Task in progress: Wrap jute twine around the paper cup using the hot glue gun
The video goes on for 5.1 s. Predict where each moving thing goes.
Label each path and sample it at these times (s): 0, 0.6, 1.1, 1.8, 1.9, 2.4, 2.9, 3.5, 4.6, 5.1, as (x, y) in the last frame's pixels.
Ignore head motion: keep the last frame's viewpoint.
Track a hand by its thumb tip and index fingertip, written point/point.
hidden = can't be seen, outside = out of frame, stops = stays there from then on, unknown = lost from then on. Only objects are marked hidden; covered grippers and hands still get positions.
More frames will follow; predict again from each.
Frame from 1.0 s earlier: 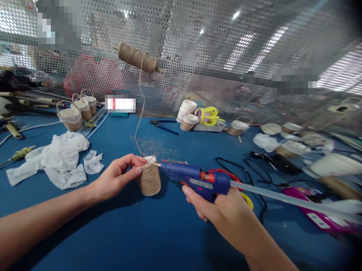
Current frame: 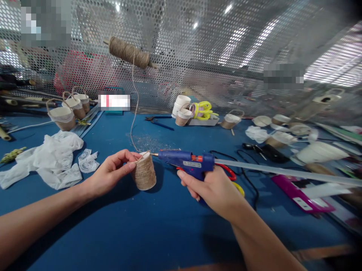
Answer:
twine-wrapped paper cup: (145, 172) (145, 172) (144, 173) (143, 182) (142, 182) (142, 185) (143, 189) (144, 194) (139, 191) (138, 191)
blue hot glue gun: (190, 163) (196, 154) (177, 135) (170, 144) stops
jute twine strand: (136, 111) (136, 111) (136, 111) (135, 116) (135, 117) (139, 116) (142, 117) (144, 119) (139, 121) (138, 122)
left hand: (137, 161)/(135, 167) (137, 162)/(134, 168) (137, 168)/(135, 173) (139, 171)/(136, 176) (140, 170)/(136, 175) (141, 168)/(137, 174) (140, 169)/(136, 175) (140, 171)/(137, 176) (147, 183)/(137, 184) (145, 181)/(140, 183)
right hand: (178, 170)/(187, 186) (184, 162)/(183, 171) (173, 138)/(173, 140) (152, 161)/(152, 165) (154, 162)/(157, 168) (159, 165)/(161, 173) (159, 168)/(154, 169) (159, 174)/(158, 178) (154, 176)/(150, 182) (150, 178)/(147, 184)

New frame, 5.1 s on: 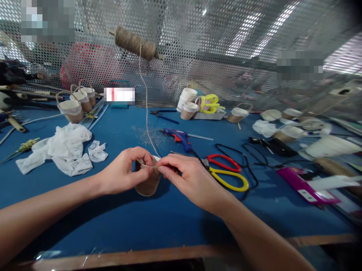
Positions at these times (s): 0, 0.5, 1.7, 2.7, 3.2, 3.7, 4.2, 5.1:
twine-wrapped paper cup: (148, 178) (147, 178) (154, 170) (152, 161) stops
blue hot glue gun: (179, 136) (179, 136) (178, 136) (197, 129) (201, 166) (195, 173) stops
jute twine strand: (147, 113) (151, 112) (141, 106) stops
left hand: (154, 169)/(149, 171) (154, 171)/(149, 170) (153, 160)/(145, 164) (149, 155)/(142, 158) (148, 153)/(141, 158) (149, 155)/(144, 159) stops
right hand: (159, 167)/(155, 172) (160, 168)/(159, 171) (183, 132)/(182, 131) (188, 140)/(187, 140) (185, 178)/(182, 179) (182, 175)/(181, 181) (183, 175)/(183, 181) (185, 172)/(183, 181)

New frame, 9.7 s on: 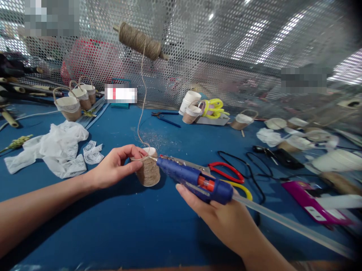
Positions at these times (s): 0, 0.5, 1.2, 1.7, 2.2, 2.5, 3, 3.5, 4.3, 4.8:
twine-wrapped paper cup: (148, 168) (148, 168) (146, 168) (146, 168) (144, 170) (143, 171) (143, 178) (141, 179) (143, 187) (145, 194)
blue hot glue gun: (197, 181) (201, 177) (198, 168) (195, 164) (192, 143) (178, 135) (178, 141) stops
jute twine strand: (143, 107) (143, 107) (143, 107) (143, 107) (143, 107) (143, 107) (143, 107) (148, 109) (153, 114) (152, 113)
left hand: (145, 161)/(139, 166) (145, 161)/(138, 165) (142, 160)/(134, 163) (141, 159)/(133, 162) (142, 160)/(134, 162) (142, 163)/(135, 164) (142, 169)/(136, 169) (142, 169)/(138, 168) (146, 171)/(137, 173) (145, 174)/(138, 175)
right hand: (181, 187)/(182, 183) (184, 186)/(181, 186) (180, 174)/(187, 190) (179, 170)/(185, 184) (185, 145)/(185, 151) (176, 138)/(177, 138) (151, 133)/(146, 151) (154, 158)/(161, 164) (164, 169)/(163, 169) (162, 172)/(157, 173)

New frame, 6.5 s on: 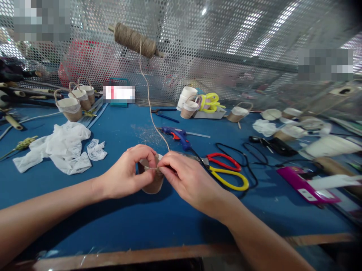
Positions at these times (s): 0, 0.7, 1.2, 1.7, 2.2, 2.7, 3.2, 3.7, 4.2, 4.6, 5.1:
twine-wrapped paper cup: (152, 175) (152, 180) (151, 174) (153, 175) (152, 174) (152, 174) (154, 162) (151, 154) stops
blue hot glue gun: (178, 135) (178, 135) (178, 135) (178, 135) (178, 135) (175, 134) (198, 129) (200, 149) (194, 155) stops
jute twine strand: (150, 111) (151, 110) (149, 110) (146, 110) (149, 110) (144, 101) stops
left hand: (155, 171)/(152, 171) (151, 166)/(147, 167) (151, 164)/(147, 166) (154, 166)/(148, 169) (152, 165)/(147, 167) (151, 169)/(145, 171) (148, 156)/(142, 158) (145, 150)/(141, 154) stops
right hand: (162, 167)/(160, 173) (170, 153)/(165, 150) (169, 150)/(162, 150) (159, 153)/(157, 161) (159, 155)/(157, 161) (175, 134)/(176, 134) (187, 137)/(189, 140) (183, 158)/(188, 164) (181, 162)/(183, 169) (186, 165)/(179, 168) (191, 165)/(180, 166)

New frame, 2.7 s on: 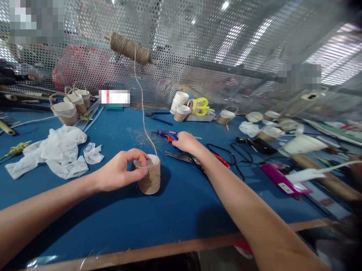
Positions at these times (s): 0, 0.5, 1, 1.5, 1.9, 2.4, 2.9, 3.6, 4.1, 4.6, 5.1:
twine-wrapped paper cup: (149, 175) (150, 163) (147, 156) stops
blue hot glue gun: (170, 136) (189, 131) (192, 150) (187, 156) (187, 157) (187, 157) (186, 158) (186, 158) (188, 152) stops
left hand: (147, 170)/(142, 172) (145, 158)/(139, 160) (142, 152)/(138, 156) stops
right hand: (169, 137)/(170, 136) (180, 139)/(182, 142) (177, 159)/(182, 164) (176, 162)/(177, 169) (180, 165)/(174, 168) (184, 165)/(175, 167) (185, 166)/(174, 166) (194, 165)/(173, 166) (182, 155)/(176, 161) (178, 158)/(180, 166) (179, 159)/(176, 160)

